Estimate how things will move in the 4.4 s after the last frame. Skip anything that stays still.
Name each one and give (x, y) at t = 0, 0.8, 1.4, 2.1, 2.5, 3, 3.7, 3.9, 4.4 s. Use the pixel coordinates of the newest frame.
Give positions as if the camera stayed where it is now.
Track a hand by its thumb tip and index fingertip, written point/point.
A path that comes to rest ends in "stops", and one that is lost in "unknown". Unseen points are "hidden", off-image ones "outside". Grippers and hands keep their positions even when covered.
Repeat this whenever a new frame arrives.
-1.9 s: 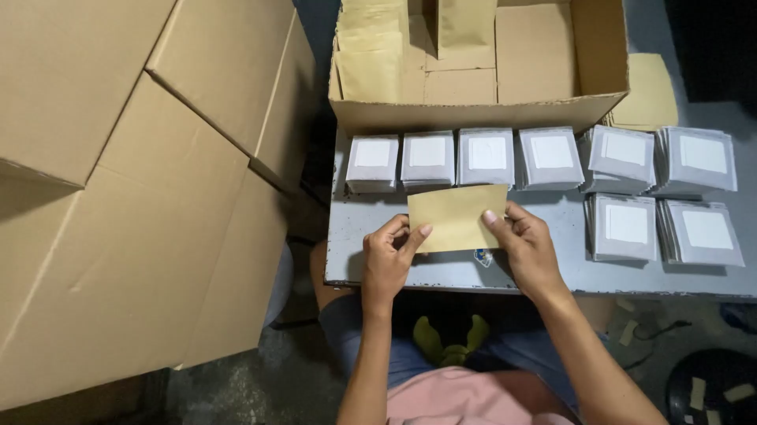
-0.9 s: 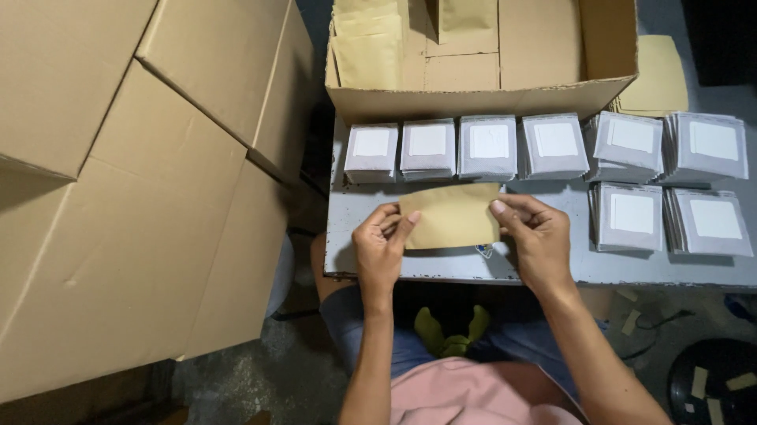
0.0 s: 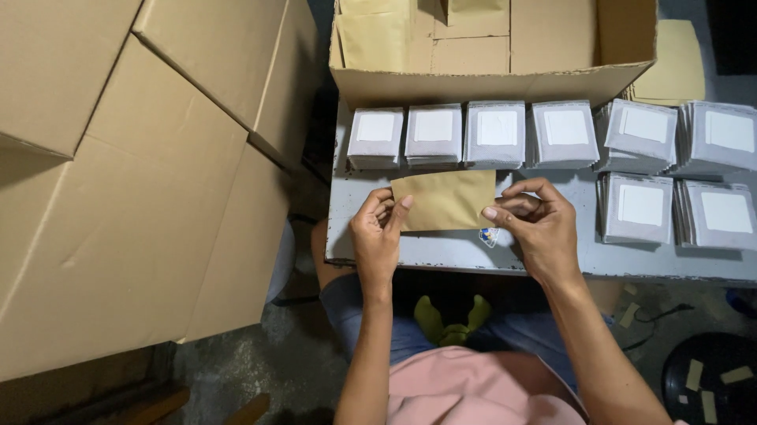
tan paper envelope: (445, 201) (449, 203) (459, 209) (454, 208) (428, 213) (422, 207) stops
white filter sachet: (640, 207) (640, 207) (640, 207) (640, 207) (640, 207) (640, 207) (644, 208) (669, 210) (534, 207)
left hand: (405, 199)/(405, 199) (402, 197)/(409, 201) (410, 203)/(417, 201) (415, 230)/(379, 185) (438, 221)/(385, 182) (417, 212)/(378, 183) (419, 213)/(380, 183) (420, 214)/(380, 184) (415, 210)/(379, 185)
right hand: (485, 211)/(506, 192) (487, 205)/(489, 205) (488, 211)/(478, 212) (465, 259)/(465, 223) (452, 260)/(455, 231) (589, 237)/(601, 210) (648, 238)/(644, 224) (704, 227)/(711, 228) (524, 215)/(544, 206)

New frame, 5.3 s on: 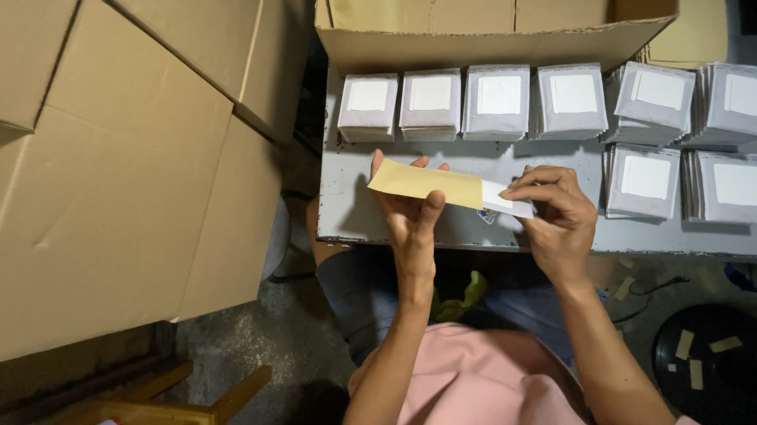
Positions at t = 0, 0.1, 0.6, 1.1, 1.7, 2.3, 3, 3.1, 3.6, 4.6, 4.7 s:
tan paper envelope: (427, 184) (429, 185) (436, 185) (445, 190) (485, 181) (506, 214) (481, 186) (474, 180) (510, 166) outside outside
left hand: (441, 194)/(380, 155) (448, 194)/(382, 156) (453, 194)/(394, 156) (464, 197)/(402, 154) (424, 202)/(434, 187) (488, 255)/(467, 233) (466, 211)/(455, 199) (462, 203)/(449, 191) (461, 176)/(458, 161) outside outside
right hand: (501, 202)/(508, 196) (496, 204)/(506, 196) (494, 207)/(501, 199) (488, 209)/(473, 211) (525, 201)/(538, 189) (536, 193)/(571, 152) (504, 210)/(514, 168) (493, 221)/(502, 179) (525, 176)/(519, 163) outside outside

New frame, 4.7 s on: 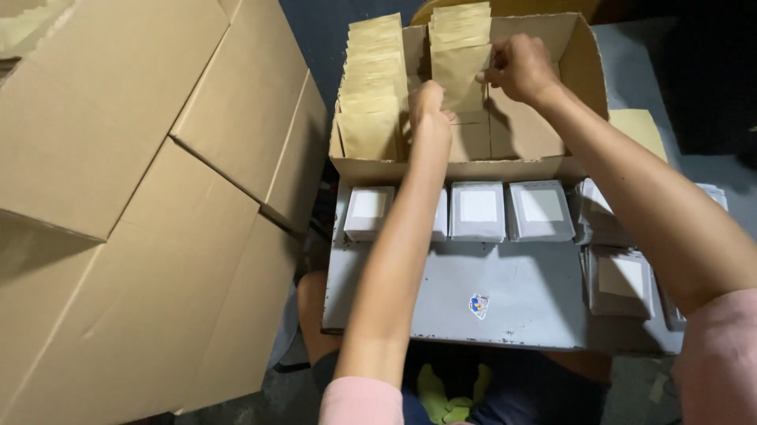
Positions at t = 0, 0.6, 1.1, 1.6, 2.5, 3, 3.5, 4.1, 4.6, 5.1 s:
tan paper envelope: (459, 78) (457, 75) (458, 74) (446, 106) stops
tan paper envelope: (638, 129) (638, 129) (638, 129) (638, 129) (641, 129) (651, 173) (450, 259) (448, 272) (441, 269) (441, 274)
left hand: (434, 94)/(441, 93) (438, 92)/(425, 98) (434, 95)/(431, 107) (467, 86)/(465, 69) (403, 279)/(406, 267) (424, 278)/(420, 265) (411, 271)/(417, 282) (403, 272)/(406, 273) (398, 271)/(405, 271) (394, 270)/(402, 273)
right hand: (475, 77)/(491, 78) (477, 72)/(491, 60) (476, 72)/(500, 47) (610, 48)/(626, 39) (648, 152)/(679, 121) (604, 216)/(630, 181) (474, 268)/(481, 258) (511, 267)/(515, 243) (483, 281)/(501, 264) (475, 286)/(487, 270)

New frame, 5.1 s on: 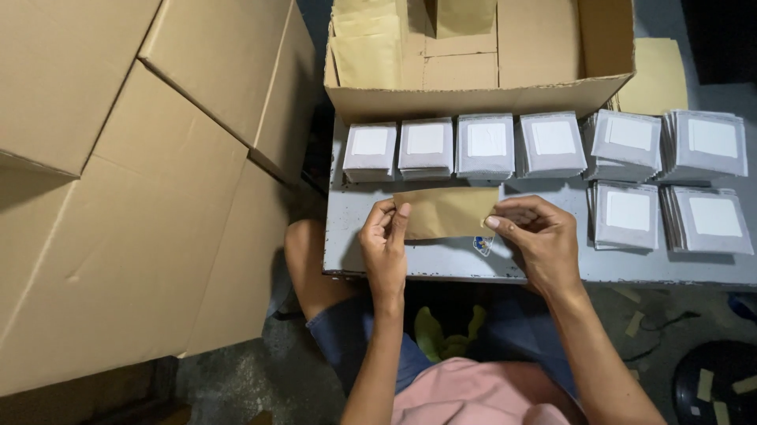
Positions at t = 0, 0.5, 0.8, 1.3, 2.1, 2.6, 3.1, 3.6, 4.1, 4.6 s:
tan paper envelope: (446, 213) (441, 212) (440, 215) (441, 215) (446, 217) (461, 215) (474, 211) (463, 216) (441, 223) (405, 209)
left hand: (401, 206)/(409, 209) (388, 207)/(401, 209) (387, 210)/(399, 211) (389, 208)/(402, 216) (392, 209)/(405, 213) (414, 211)/(415, 200) (426, 211)/(419, 200) (411, 210)/(413, 198) (458, 247)/(393, 190) (413, 214)/(364, 195)
right hand: (485, 220)/(498, 204) (489, 212)/(489, 209) (489, 215)/(495, 203) (480, 222)/(482, 214) (482, 217)/(485, 219) (502, 206)/(482, 205) (520, 204)/(497, 200) (509, 215)/(491, 219) (460, 291)/(454, 237) (516, 230)/(516, 223)

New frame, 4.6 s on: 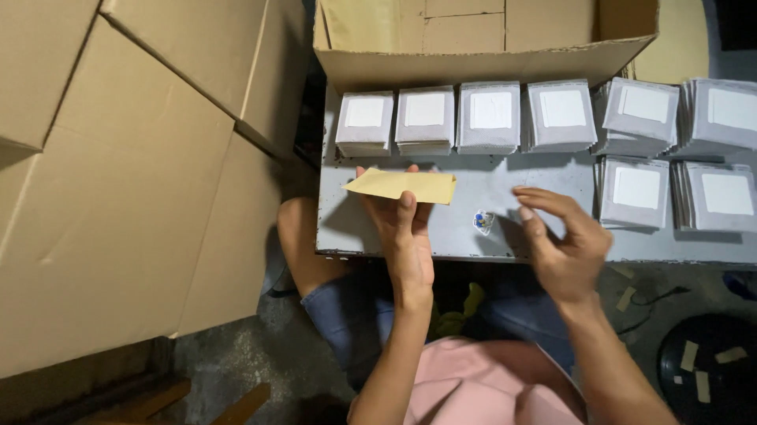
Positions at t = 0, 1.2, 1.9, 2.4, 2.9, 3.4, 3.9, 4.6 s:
tan paper envelope: (401, 185) (408, 186) (409, 186) (415, 189) (427, 192) (431, 193) (440, 198) (511, 202)
white filter sachet: (635, 190) (659, 190) (502, 200) (489, 201) (493, 205) hidden hidden hidden
left hand: (410, 191)/(357, 170) (413, 196)/(364, 172) (414, 193)/(367, 171) (432, 198)/(368, 170) (448, 201)/(385, 170) (453, 201)/(389, 171) (443, 203)/(406, 164) (484, 220)/(483, 219)
right hand: (520, 208)/(520, 201) (684, 215)/(709, 211) (492, 203)/(507, 199) (489, 205)/(497, 202) (489, 209)/(500, 202) (485, 206)/(474, 202) (477, 214)/(484, 193) (550, 170)/(538, 182)

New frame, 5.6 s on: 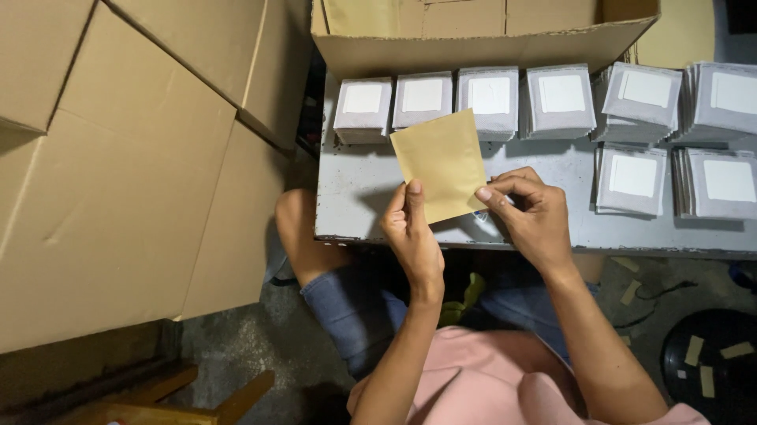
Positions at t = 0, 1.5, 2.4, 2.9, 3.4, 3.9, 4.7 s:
tan paper envelope: (440, 166) outside outside outside outside stops
tan paper envelope: (680, 29) (680, 29) (680, 29) (680, 29) (680, 29) (680, 29) outside
left hand: (415, 188)/(430, 192) (460, 2)/outside outside outside outside outside (395, 171)/(397, 151)
right hand: (479, 194)/(483, 195) outside outside outside outside outside outside

